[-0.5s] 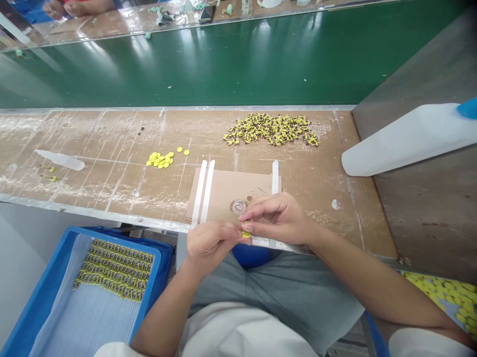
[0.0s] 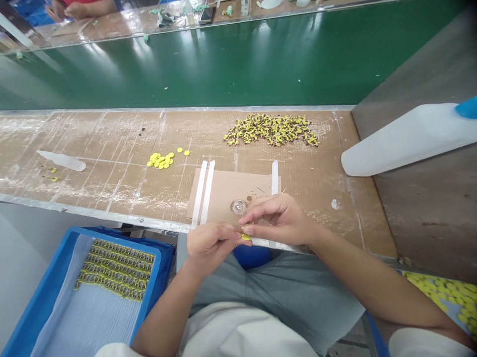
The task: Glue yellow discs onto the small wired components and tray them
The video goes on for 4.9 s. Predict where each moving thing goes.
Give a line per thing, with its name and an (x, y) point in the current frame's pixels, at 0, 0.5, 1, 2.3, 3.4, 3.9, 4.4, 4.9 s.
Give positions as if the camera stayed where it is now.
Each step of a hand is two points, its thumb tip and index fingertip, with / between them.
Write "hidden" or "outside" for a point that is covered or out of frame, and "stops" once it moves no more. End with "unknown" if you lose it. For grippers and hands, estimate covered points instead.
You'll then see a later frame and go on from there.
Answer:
yellow-black component on yellow disc: (245, 235) (245, 225) (242, 215) (140, 244) (79, 294) (77, 289) hidden hidden
left hand: (241, 241)/(242, 240) (245, 237)/(237, 228) (243, 225)/(239, 214) (137, 252)/(137, 244) (79, 293)/(81, 294) (71, 295)/(74, 296) (91, 255)/(87, 250) (147, 164)/(147, 161)
right hand: (246, 233)/(240, 226) (249, 224)/(244, 213) (248, 219)/(246, 210) unknown

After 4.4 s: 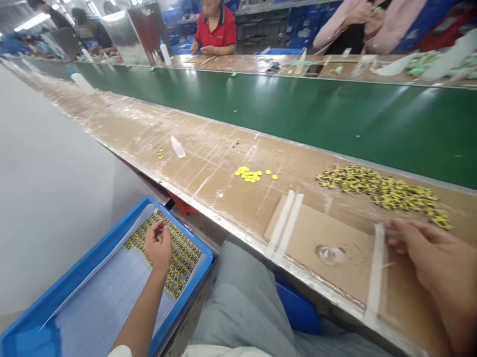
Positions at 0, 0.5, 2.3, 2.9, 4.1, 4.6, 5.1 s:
yellow disc: hidden hidden (317, 186) (312, 184) hidden hidden outside
left hand: (169, 225)/(165, 220) (242, 171)/(237, 168) (324, 189)/(313, 185) (315, 185)/(312, 180) unknown
right hand: (392, 215)/(392, 221) (399, 205)/(396, 201) unknown

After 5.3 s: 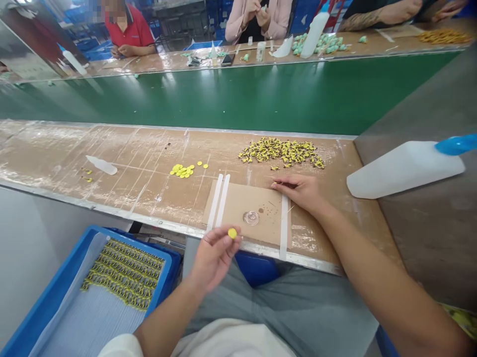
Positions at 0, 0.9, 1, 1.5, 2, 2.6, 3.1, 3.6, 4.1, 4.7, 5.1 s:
yellow disc: (233, 233) (222, 202) (222, 202) (221, 202) (221, 203) (221, 203) (221, 204) (221, 204) (223, 207) (226, 210) (242, 219)
left hand: (233, 240)/(230, 229) (223, 206)/(222, 197) (223, 206)/(222, 197) (222, 206)/(222, 197) (222, 206)/(222, 198) (221, 206)/(222, 198) (221, 206)/(222, 198) (221, 206)/(222, 198) (223, 210)/(224, 201) (227, 214)/(226, 205) (241, 221)/(243, 212)
right hand: (274, 186)/(273, 181) (261, 207)/(262, 200) (261, 210)/(260, 203) (259, 213)/(253, 207) (257, 214)/(252, 210) (259, 214)/(254, 210) (259, 213)/(250, 209) (258, 214)/(250, 210) (262, 205)/(263, 201) (262, 207)/(262, 203) (255, 215)/(255, 209)

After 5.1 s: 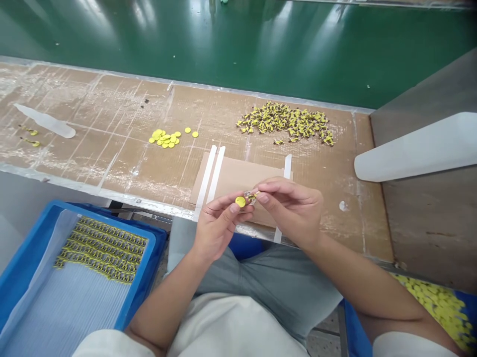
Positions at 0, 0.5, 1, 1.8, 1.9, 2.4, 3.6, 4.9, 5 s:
left hand: (239, 204)/(242, 193) (242, 206)/(245, 194) (243, 206)/(243, 195) (243, 206)/(243, 196) (243, 206)/(243, 196) (244, 205)/(243, 195) (244, 207)/(244, 194) (246, 211)/(242, 196) (247, 211)/(242, 196)
right hand: (258, 198)/(261, 191) (258, 201)/(260, 193) (256, 202)/(256, 195) (255, 202)/(256, 195) (255, 202)/(256, 195) (255, 202)/(255, 196) (254, 204)/(255, 198) (253, 207)/(251, 203) (253, 207)/(251, 204)

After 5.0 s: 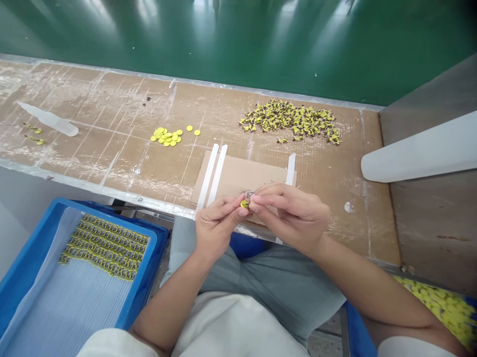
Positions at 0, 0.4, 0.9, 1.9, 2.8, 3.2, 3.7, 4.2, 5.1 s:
yellow disc: (244, 204) (247, 219) (252, 233) (261, 240) (255, 235) (254, 236) (253, 234) (253, 233) (251, 226)
small yellow-black component: (248, 199) (250, 212) (255, 227) (264, 232) (259, 229) (259, 230) (257, 228) (255, 226) (255, 215)
left hand: (248, 212)/(244, 196) (250, 224)/(244, 211) (255, 237)/(250, 226) (257, 240)/(268, 232) (246, 236)/(258, 231) (246, 235)/(258, 232) (246, 234)/(257, 230) (247, 232)/(255, 230) (242, 230)/(252, 226)
right hand: (255, 207)/(253, 205) (255, 214)/(254, 208) (257, 228)/(256, 221) (266, 234)/(266, 225) (260, 231)/(255, 220) (262, 232)/(256, 224) (260, 231)/(254, 220) (260, 229)/(254, 220) (263, 225)/(257, 201)

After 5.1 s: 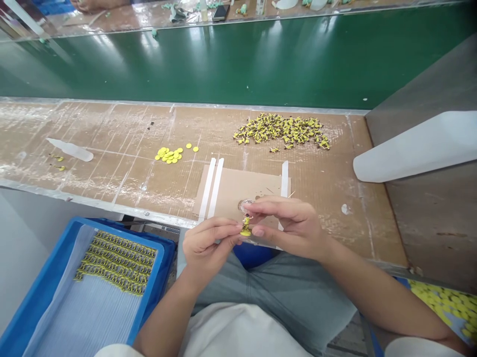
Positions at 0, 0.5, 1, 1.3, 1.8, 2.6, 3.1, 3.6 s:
yellow disc: (245, 233) (245, 233) (247, 234) (247, 235) (249, 239) (247, 230) (247, 216) (247, 210)
small yellow-black component: (247, 222) (247, 222) (249, 223) (248, 223) (249, 233) (249, 224) (251, 212) (251, 208)
left hand: (239, 238)/(244, 232) (237, 236)/(243, 231) (237, 236)/(247, 232) (237, 237)/(245, 232) (240, 240)/(248, 236) (243, 232)/(245, 225) (242, 225)/(240, 216) (254, 233)/(252, 209)
right hand: (254, 232)/(246, 209) (252, 242)/(252, 235) (254, 238)/(250, 237) (255, 238)/(254, 231) (252, 234)/(249, 230) (251, 225)/(250, 221) (254, 214)/(255, 211) (255, 213)/(256, 207)

